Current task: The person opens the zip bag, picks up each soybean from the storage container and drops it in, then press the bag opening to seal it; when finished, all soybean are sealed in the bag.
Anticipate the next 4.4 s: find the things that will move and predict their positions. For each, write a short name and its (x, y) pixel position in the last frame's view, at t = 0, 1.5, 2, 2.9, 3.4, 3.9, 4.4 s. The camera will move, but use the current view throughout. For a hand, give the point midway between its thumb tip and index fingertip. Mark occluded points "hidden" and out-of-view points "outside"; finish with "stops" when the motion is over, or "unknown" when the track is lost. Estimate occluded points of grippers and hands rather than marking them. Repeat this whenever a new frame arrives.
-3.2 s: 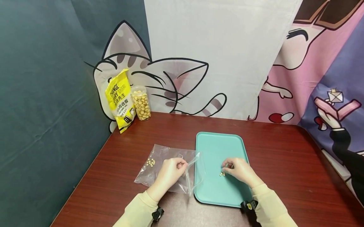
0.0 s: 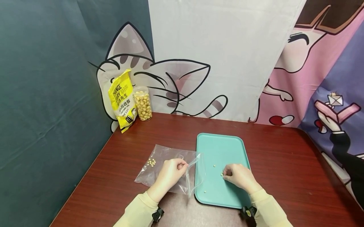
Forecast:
right hand: (225, 178) (204, 174) (210, 166) (223, 171) (224, 174) (225, 173) (220, 172)

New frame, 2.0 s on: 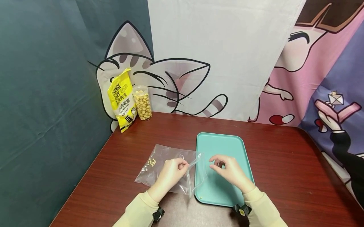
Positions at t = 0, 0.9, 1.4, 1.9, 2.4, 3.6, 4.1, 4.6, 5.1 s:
small yellow soybean: (222, 172) (222, 172) (222, 171) (223, 171) (220, 168) (206, 171) hidden hidden hidden
right hand: (210, 166) (223, 170) (224, 174) (225, 172) (220, 172) (206, 174) (219, 171) (223, 173) (222, 176)

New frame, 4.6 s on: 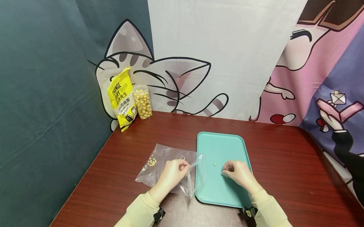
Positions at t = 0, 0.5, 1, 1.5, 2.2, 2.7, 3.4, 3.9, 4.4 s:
small yellow soybean: (222, 173) (221, 173) (221, 174) (215, 175) hidden hidden hidden hidden hidden
right hand: (224, 173) (223, 176) (222, 176) (215, 177) (204, 179) (209, 183) (204, 196) (201, 199) (202, 199)

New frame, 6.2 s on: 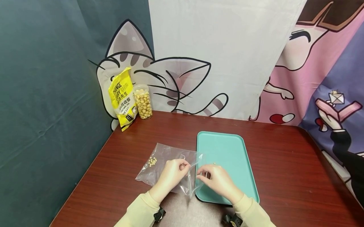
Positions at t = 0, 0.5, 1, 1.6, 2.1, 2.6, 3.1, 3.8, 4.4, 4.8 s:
small yellow soybean: (214, 164) (214, 164) (214, 164) (214, 164) (214, 164) (213, 164) (209, 166) (200, 174) hidden hidden
left hand: (188, 167) (188, 167) (188, 167) (188, 167) (187, 167) (187, 167) (188, 167) (188, 167) (191, 173) (189, 177)
right hand: (197, 178) (206, 174) (217, 164) (217, 163) (215, 166) (214, 165) (209, 168) (201, 175) (206, 165) (205, 168)

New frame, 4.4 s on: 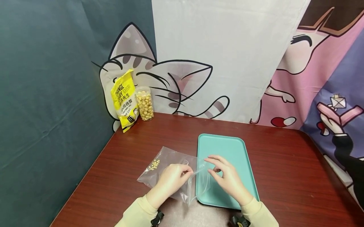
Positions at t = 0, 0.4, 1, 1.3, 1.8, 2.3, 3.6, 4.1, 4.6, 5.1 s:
left hand: (192, 175) (190, 179) (187, 180) (185, 177) (193, 183) (192, 178) (195, 186) stops
right hand: (207, 167) (206, 170) (204, 172) (204, 172) (201, 173) (196, 179) (199, 184) (199, 184) (198, 186) (202, 188)

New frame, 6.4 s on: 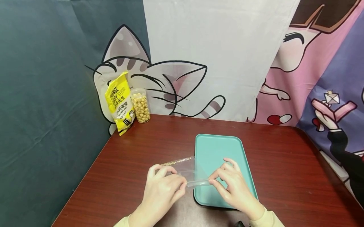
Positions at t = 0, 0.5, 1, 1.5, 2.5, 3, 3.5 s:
clear plastic zip bag: (183, 174) (183, 174) (183, 175) (184, 175) (189, 177) (189, 181) (211, 171)
left hand: (181, 185) (178, 183) (170, 183) (165, 181) (158, 175) (157, 174) (128, 164)
right hand: (209, 183) (210, 183) (213, 182) (215, 182) (223, 175) (226, 174) (249, 163)

